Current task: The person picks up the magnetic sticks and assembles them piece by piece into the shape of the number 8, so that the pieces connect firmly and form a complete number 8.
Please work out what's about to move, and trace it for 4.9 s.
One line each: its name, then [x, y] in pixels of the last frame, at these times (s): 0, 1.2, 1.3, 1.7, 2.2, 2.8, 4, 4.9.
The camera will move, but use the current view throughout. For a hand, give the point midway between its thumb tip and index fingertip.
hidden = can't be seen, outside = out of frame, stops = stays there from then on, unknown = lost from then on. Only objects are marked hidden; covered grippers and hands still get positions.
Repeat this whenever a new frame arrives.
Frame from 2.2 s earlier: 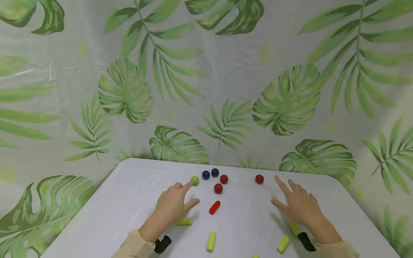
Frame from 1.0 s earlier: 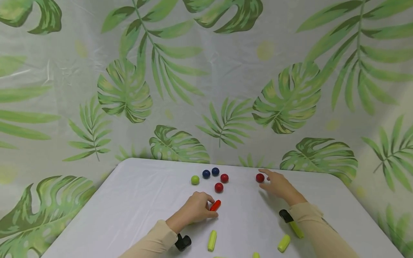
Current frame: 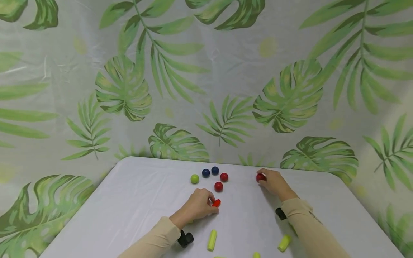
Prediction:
red magnetic stick: [216, 204] [220, 203] [223, 203] [230, 199] [236, 198] [238, 196] stops
red magnetic ball: [261, 178] [261, 183] [261, 184] [263, 187] [264, 194] [256, 197] [252, 196] [252, 196]
left hand: [219, 206] [221, 205] [223, 204] [231, 200] [235, 198] [238, 195] [240, 195] [236, 186]
right hand: [260, 177] [261, 182] [261, 182] [263, 187] [264, 193] [257, 197] [252, 197] [252, 197]

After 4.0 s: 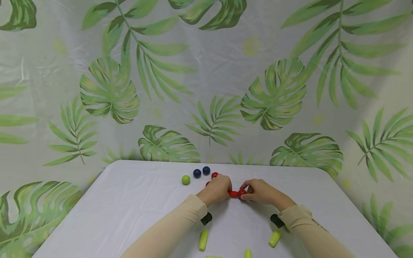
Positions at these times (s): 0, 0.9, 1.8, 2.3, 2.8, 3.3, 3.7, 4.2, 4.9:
lime green magnetic ball: [186, 180] [186, 180] [186, 180] [186, 180] [186, 180] [186, 179] [186, 180] [187, 179] [194, 185]
left hand: [231, 193] [227, 185] [199, 169] [192, 174] [192, 177] [192, 178] [191, 179] [192, 179] [200, 185]

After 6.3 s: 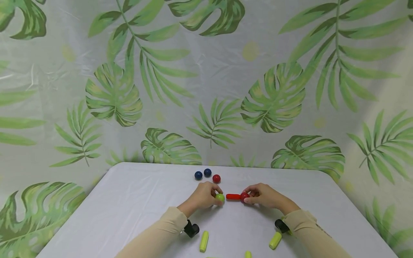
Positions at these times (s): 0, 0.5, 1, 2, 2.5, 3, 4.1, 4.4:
left hand: [225, 198] [226, 197] [227, 197] [225, 197] [222, 193] [210, 190] [181, 214] [179, 219]
right hand: [245, 197] [246, 197] [245, 199] [245, 201] [242, 200] [239, 200] [223, 200] [223, 200]

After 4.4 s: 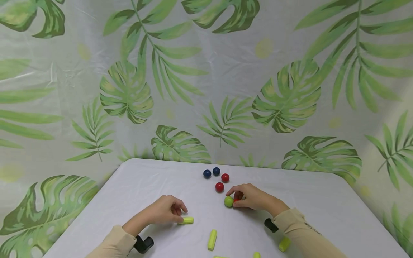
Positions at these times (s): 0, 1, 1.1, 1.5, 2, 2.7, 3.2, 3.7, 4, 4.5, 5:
lime green magnetic stick: [186, 221] [186, 220] [186, 220] [188, 220] [189, 220] [209, 212] [220, 210] [227, 210] [228, 210] stops
left hand: [188, 217] [188, 221] [188, 220] [190, 221] [192, 221] [212, 212] [223, 209] [229, 210] [231, 209] [234, 208] [234, 209]

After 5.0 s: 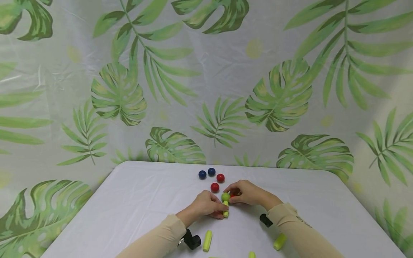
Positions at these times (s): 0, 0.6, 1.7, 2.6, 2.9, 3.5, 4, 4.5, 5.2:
red magnetic ball: [215, 188] [215, 188] [215, 188] [215, 187] [215, 187] [215, 187] [215, 188] [214, 189] [215, 202]
left hand: [229, 209] [229, 208] [214, 187] [218, 187] [218, 187] [219, 187] [219, 187] [218, 189] [219, 202]

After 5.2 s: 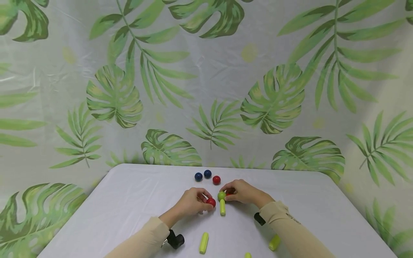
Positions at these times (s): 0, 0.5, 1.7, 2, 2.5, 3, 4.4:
red magnetic ball: [211, 204] [216, 216] [222, 218] stops
left hand: [215, 203] [219, 216] [224, 216] [226, 214] [223, 215] stops
right hand: [225, 196] [225, 196] [225, 196] [225, 195] [225, 194] [233, 195] [208, 240]

